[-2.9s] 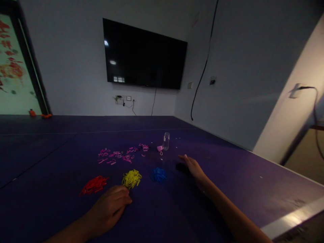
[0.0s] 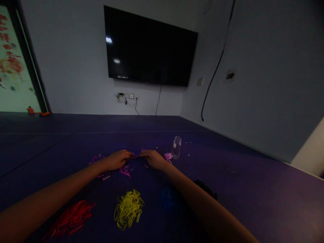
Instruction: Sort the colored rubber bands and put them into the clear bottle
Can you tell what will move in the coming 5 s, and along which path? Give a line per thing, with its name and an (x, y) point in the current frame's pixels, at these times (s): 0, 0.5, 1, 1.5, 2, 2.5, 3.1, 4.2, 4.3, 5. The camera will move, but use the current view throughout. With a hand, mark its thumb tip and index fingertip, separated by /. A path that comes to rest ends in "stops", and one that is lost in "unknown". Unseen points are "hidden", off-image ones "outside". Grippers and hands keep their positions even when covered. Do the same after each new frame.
right hand: (147, 158)/(137, 158) (146, 161)/(137, 160) (146, 162)/(138, 161) (146, 163)/(136, 162) (147, 158)/(141, 153) (144, 159)/(142, 153) (143, 159)/(143, 152) (146, 151)/(143, 154) (148, 149)/(144, 150) (145, 153)/(140, 151)

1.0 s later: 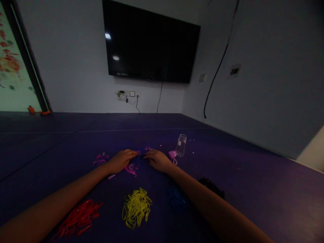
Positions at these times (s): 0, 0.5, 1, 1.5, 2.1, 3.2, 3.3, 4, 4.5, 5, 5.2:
left hand: (131, 159)/(140, 157) (132, 159)/(138, 156) (133, 159)/(140, 157) (135, 162)/(142, 159) (136, 161)/(140, 158) (136, 161)/(140, 158) (136, 161)/(140, 159) (135, 161)/(139, 159) (126, 152)/(131, 153) stops
right hand: (150, 161)/(142, 160) (150, 162)/(140, 160) (151, 156)/(144, 151) (148, 157)/(146, 152) (147, 157)/(146, 151) (150, 150)/(147, 153) (152, 148)/(148, 148) (149, 151)/(144, 150) (150, 158)/(142, 154) (143, 162)/(140, 156) (142, 162)/(138, 158)

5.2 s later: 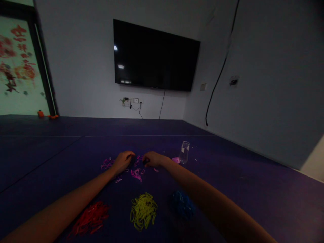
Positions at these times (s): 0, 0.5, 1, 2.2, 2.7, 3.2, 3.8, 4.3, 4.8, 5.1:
small bunch of black rubber bands: (146, 161) (146, 162) (147, 163) hidden (154, 158) (202, 175) hidden hidden hidden hidden
small clump of black rubber bands: (133, 160) (133, 161) (133, 160) (140, 170) (141, 158) (140, 164) (169, 162) (213, 187) hidden hidden
left hand: (131, 155)/(136, 157) (132, 157)/(137, 158) (133, 155)/(137, 156) (135, 176)/(137, 178) (138, 162)/(141, 162) (138, 170)/(142, 170) (166, 168)/(170, 167) (207, 185)/(216, 188) (158, 155)/(160, 154) (153, 156)/(153, 156)
right hand: (146, 168)/(142, 164) (148, 165)/(143, 167) (152, 163)/(145, 163) (143, 168)/(141, 170) (155, 161)/(151, 161) (204, 175)/(196, 175) (222, 186)/(209, 182) (217, 182)/(205, 179) (217, 181)/(206, 176) (217, 181)/(205, 176)

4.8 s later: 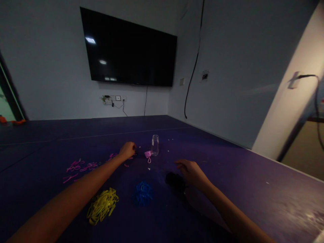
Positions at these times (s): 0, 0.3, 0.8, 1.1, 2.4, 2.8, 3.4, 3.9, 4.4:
few black rubber bands: hidden (136, 154) (136, 154) (137, 154) (142, 152) (165, 160) hidden hidden hidden
left hand: (134, 151)/(137, 150) (130, 152)/(130, 152) (135, 151)/(134, 150) (138, 151)/(138, 148) (137, 155)/(143, 155) (161, 159)/(167, 157) (169, 176)/(175, 177) outside outside
right hand: (182, 167)/(174, 164) (181, 167)/(173, 164) (180, 168)/(173, 165) (180, 168)/(173, 165) (181, 167)/(173, 164) (182, 169)/(173, 167) (178, 185)/(171, 165) (169, 192)/(164, 165) (160, 150)/(158, 155)

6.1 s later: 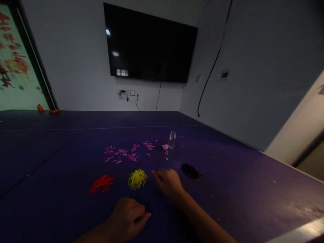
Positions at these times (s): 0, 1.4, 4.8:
left hand: (149, 214)/(139, 225) (148, 214)/(139, 223) (118, 142)/(117, 146)
right hand: (153, 172)/(159, 183) (167, 163)/(163, 160) (137, 148)/(135, 151)

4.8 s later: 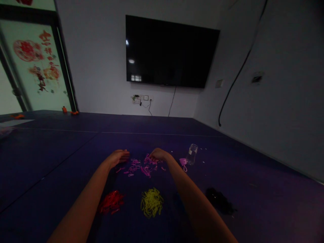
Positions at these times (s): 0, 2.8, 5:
left hand: (130, 150)/(130, 154) (142, 163)/(136, 168) (139, 154)/(135, 159)
right hand: (149, 158)/(147, 161) (145, 165)/(142, 168) (147, 162)/(146, 166)

